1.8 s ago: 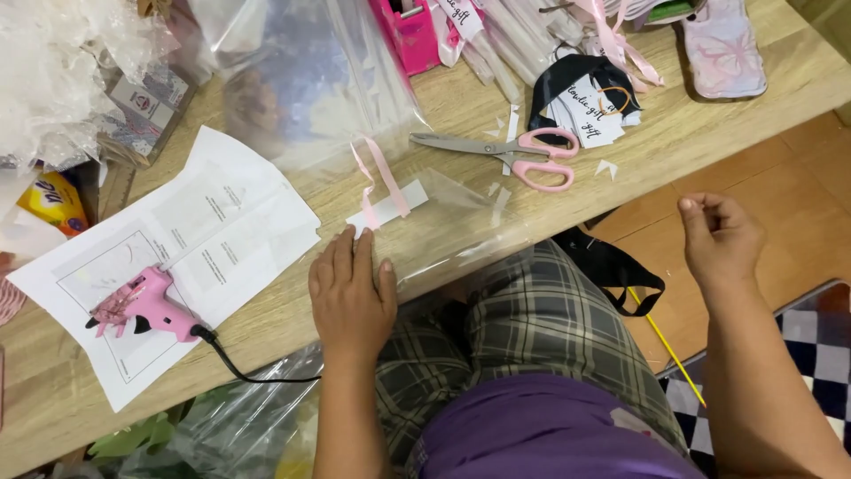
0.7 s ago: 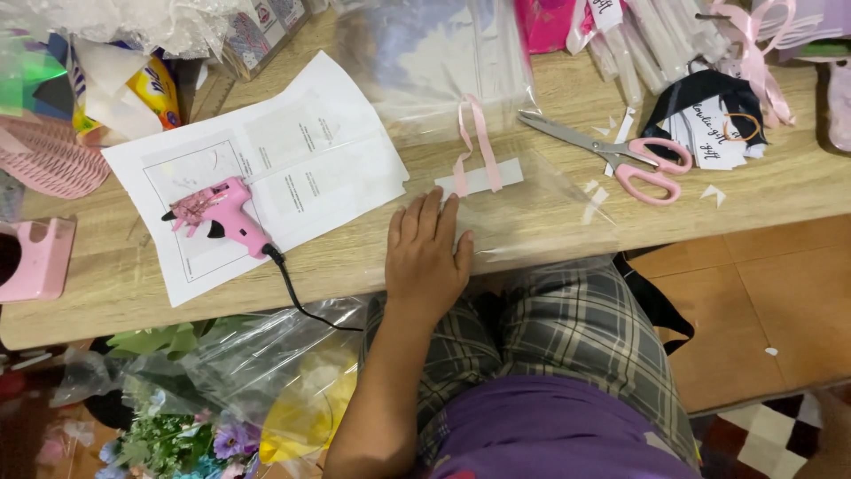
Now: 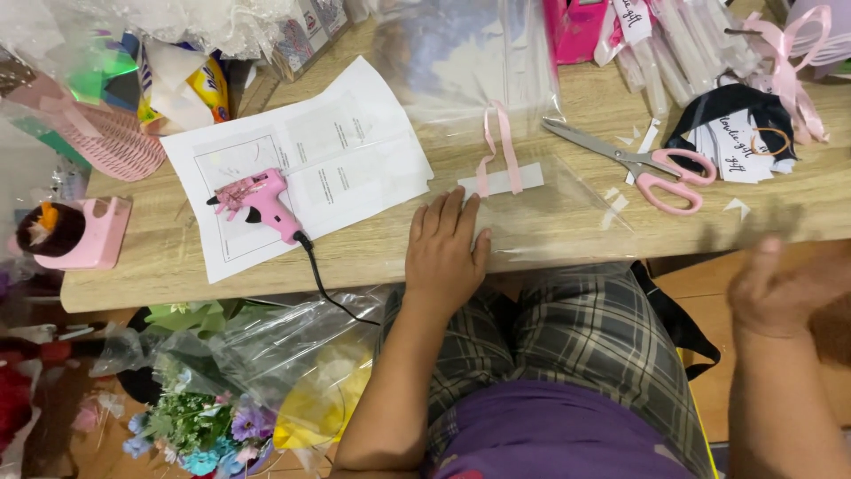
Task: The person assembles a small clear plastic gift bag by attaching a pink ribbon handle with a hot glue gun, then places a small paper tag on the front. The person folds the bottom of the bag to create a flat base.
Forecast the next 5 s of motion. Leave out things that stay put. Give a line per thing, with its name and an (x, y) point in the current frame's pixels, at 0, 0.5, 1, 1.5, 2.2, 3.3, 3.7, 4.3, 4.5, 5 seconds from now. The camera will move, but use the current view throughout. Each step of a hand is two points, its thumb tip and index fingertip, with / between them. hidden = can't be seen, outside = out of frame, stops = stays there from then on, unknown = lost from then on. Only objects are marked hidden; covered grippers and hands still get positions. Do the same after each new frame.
left hand: (487, 231)/(476, 198) (484, 230)/(471, 197) (480, 229)/(471, 196) (481, 228)/(470, 194) (492, 233)/(480, 198) (502, 214)/(479, 175) (505, 210)/(479, 173) (481, 227)/(460, 192) (515, 214)/(477, 161) (517, 209)/(485, 167)
right hand: (766, 247)/(813, 217) (507, 133)/(485, 96) (491, 98)/(486, 93) (490, 108)/(491, 89) (531, 252)/(549, 184) (492, 253)/(514, 178) (491, 253)/(510, 176) (516, 260)/(541, 165) (515, 251)/(551, 154) (498, 239)/(518, 169)

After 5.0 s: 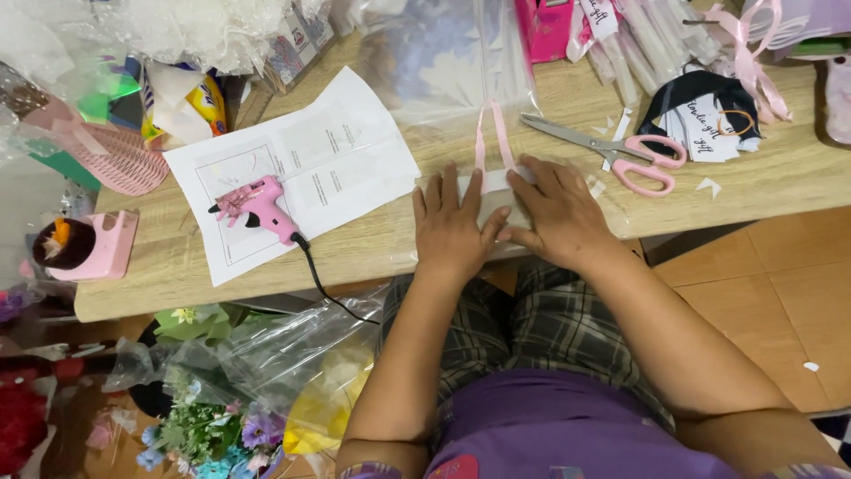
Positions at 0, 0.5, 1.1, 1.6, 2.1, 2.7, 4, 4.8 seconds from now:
pink hot glue gun: (261, 205) (261, 205) (261, 205) (261, 205) (264, 205) (209, 187) (556, 172) (572, 151)
left hand: (512, 212)/(479, 173) (512, 209)/(479, 173) (475, 219)/(454, 191) (441, 249)/(429, 233) (299, 211)/(265, 234) (258, 218)/(229, 231) (562, 227)/(530, 209) (470, 230)/(455, 202)
right hand: (495, 242)/(511, 173) (495, 238)/(511, 175) (504, 235)/(525, 160) (522, 210)/(521, 163) (534, 203)/(522, 167) (529, 205)/(520, 173) (538, 175)/(515, 172) (569, 167)/(578, 198)

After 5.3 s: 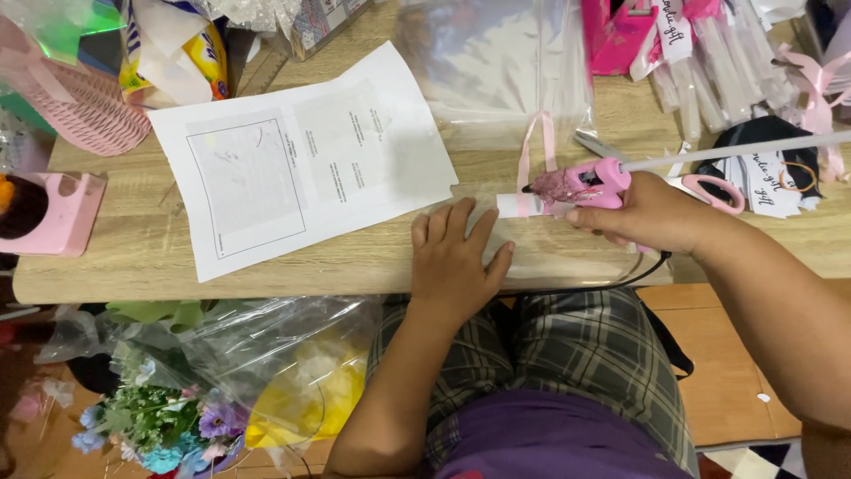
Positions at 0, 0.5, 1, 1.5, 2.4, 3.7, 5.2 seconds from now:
pink hot glue gun: (590, 188) (585, 185) (587, 191) (587, 205) (590, 192) (581, 176) (618, 187)
right hand: (565, 217)/(623, 241) (554, 211)/(556, 187) (555, 221)/(561, 189) (563, 240)/(570, 221) (568, 225)/(566, 193) (556, 209)/(596, 220) (583, 219)/(594, 179)

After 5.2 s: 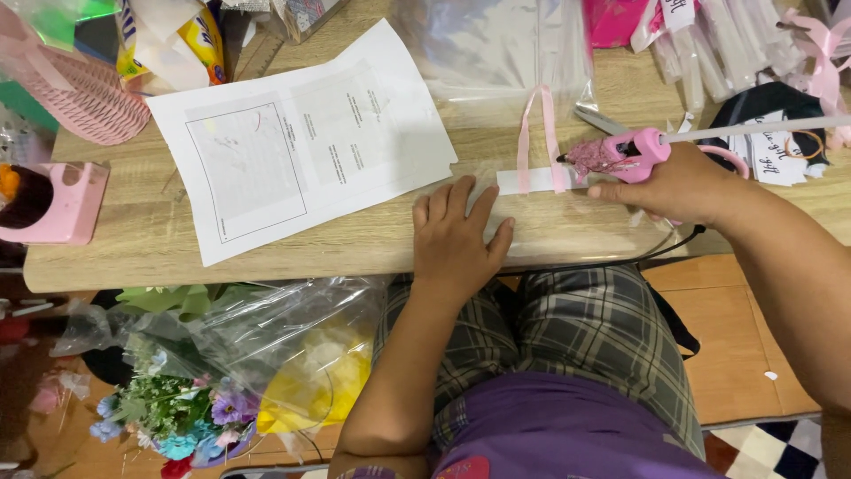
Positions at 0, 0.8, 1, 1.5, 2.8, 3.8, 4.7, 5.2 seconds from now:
pink hot glue gun: (625, 157) (641, 168) (636, 157) (626, 160) (594, 174) (665, 150) (636, 161) (555, 117)
left hand: (508, 218)/(493, 189) (510, 218)/(494, 188) (510, 218)/(493, 189) (508, 218)/(492, 188) (508, 217)/(493, 188) (507, 213)/(493, 185) (611, 238)/(583, 225) (541, 207)/(521, 198)
right hand: (589, 193)/(600, 153) (606, 204)/(613, 175) (599, 191)/(647, 217) (590, 195)/(609, 177) (561, 208)/(609, 224) (632, 169)/(609, 162) (656, 172)/(576, 173) (651, 200)/(561, 163)

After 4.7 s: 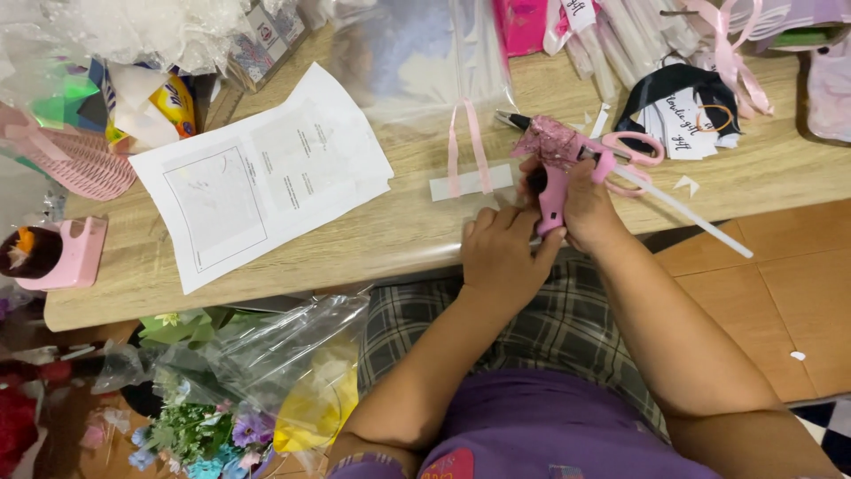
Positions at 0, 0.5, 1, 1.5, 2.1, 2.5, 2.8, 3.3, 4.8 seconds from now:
pink hot glue gun: (558, 157) (462, 129) (209, 194) (212, 210) (240, 217) stops
pink ribbon strip: hidden hidden hidden hidden hidden (733, 29) (742, 55) (759, 44) (463, 149)
left hand: (560, 231)/(536, 222) (486, 209)/(468, 203) (259, 236)/(256, 242) (259, 239)/(258, 251) (379, 214)/(368, 195) (424, 216)/(402, 174) (426, 217)/(404, 171) (412, 198)/(397, 170) (473, 201)/(461, 194)
right hand: (591, 165)/(528, 173) (585, 191)/(511, 166) (587, 177)/(509, 167) (583, 183)/(507, 174) (582, 173)/(509, 177) (670, 129)/(599, 128) (744, 81)/(781, 51) (779, 40)/(803, 7) (473, 156)/(491, 99)

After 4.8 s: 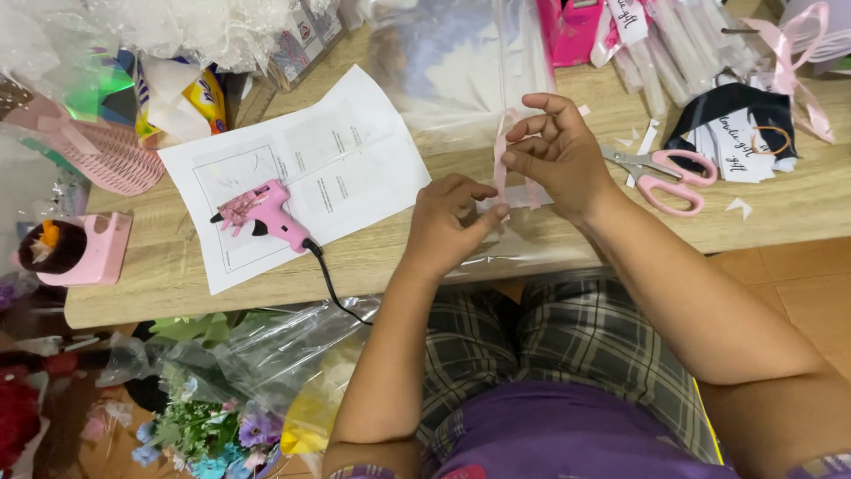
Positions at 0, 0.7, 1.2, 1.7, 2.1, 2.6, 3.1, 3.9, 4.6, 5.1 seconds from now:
pink ribbon strip: (503, 153) (526, 147) (593, 151) (477, 161) (470, 165) (488, 138) (487, 137) (485, 145) (490, 137) (488, 137)
left hand: (507, 206)/(493, 198) (486, 203)/(483, 213) (481, 199)/(479, 211) (489, 201)/(487, 202) (491, 205)/(488, 204) (491, 204)/(486, 204) (492, 211)/(488, 205) (492, 206)/(479, 193) (490, 206)/(497, 197) (484, 208)/(496, 201)
right hand: (507, 160)/(528, 103) (530, 111)/(525, 82) (672, 138)/(629, 108) (494, 198)/(484, 167) (492, 193)/(472, 139) (505, 173)/(493, 155) (505, 174)/(498, 168) (497, 179)/(493, 172) (496, 165)/(493, 166) (495, 164)/(491, 165)

